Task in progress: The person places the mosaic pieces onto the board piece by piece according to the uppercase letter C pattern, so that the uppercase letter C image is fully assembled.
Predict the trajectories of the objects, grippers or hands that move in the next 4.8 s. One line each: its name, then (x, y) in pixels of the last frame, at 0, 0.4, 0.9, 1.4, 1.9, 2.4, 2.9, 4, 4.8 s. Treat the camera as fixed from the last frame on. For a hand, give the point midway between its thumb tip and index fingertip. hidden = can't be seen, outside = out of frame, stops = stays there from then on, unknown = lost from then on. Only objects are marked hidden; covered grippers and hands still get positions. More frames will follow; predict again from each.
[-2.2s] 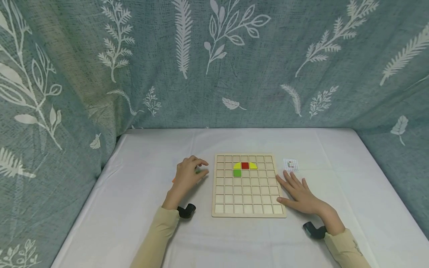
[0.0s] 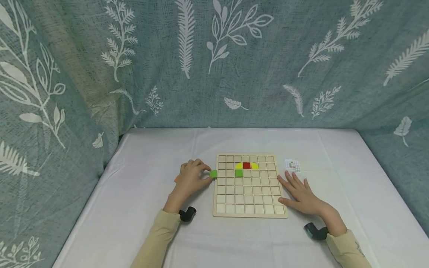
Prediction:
green square tile: (213, 174) (223, 177) (235, 180) (239, 181) stops
left hand: (204, 174) (213, 176) (225, 178) (228, 179) (229, 179) (221, 173) (208, 169) (186, 164) (190, 166)

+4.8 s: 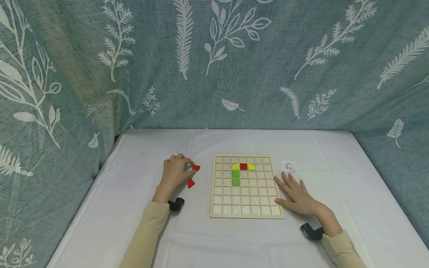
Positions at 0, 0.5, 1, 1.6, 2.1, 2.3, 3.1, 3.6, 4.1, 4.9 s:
red quarter-circle tile: (196, 168) (204, 170) (214, 173) (224, 179) (232, 184) (233, 187) (237, 190) stops
left hand: (187, 167) (196, 169) (205, 172) (215, 177) (223, 182) (224, 183) (226, 187) (223, 185) (209, 181) (183, 180)

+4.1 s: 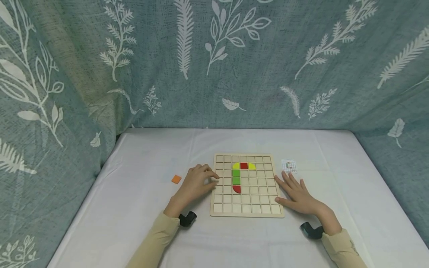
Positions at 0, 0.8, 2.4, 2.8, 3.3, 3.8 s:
orange square tile: (176, 179) hidden (178, 180) (186, 179) (196, 180) (207, 182)
left hand: (209, 180) (183, 179) (171, 180) (179, 179) (188, 180) (198, 180)

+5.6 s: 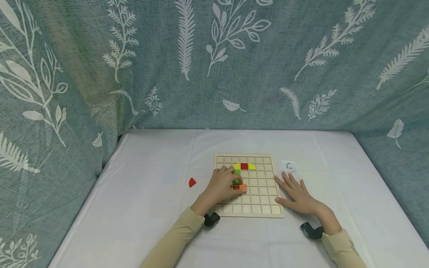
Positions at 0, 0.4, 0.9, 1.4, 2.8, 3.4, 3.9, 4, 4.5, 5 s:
red quarter-circle tile: (192, 182) (192, 182) (192, 182) (192, 182) (192, 182) (193, 182) (195, 181) (195, 181) (203, 182) (216, 182)
left hand: (234, 187) (236, 188) (235, 188) (225, 184) (187, 178) (185, 179) (188, 180) (189, 181) (196, 181) (208, 181)

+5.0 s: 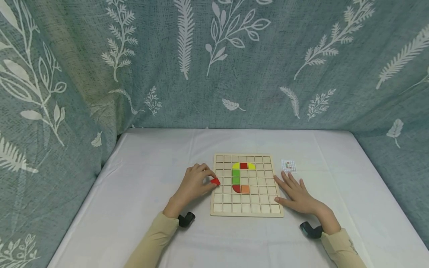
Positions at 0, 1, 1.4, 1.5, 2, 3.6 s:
red quarter-circle tile: (215, 182) (235, 185) (243, 187) (245, 188) (250, 189) hidden
left hand: (208, 181) (228, 184) (234, 186) (235, 186) (241, 188) unknown

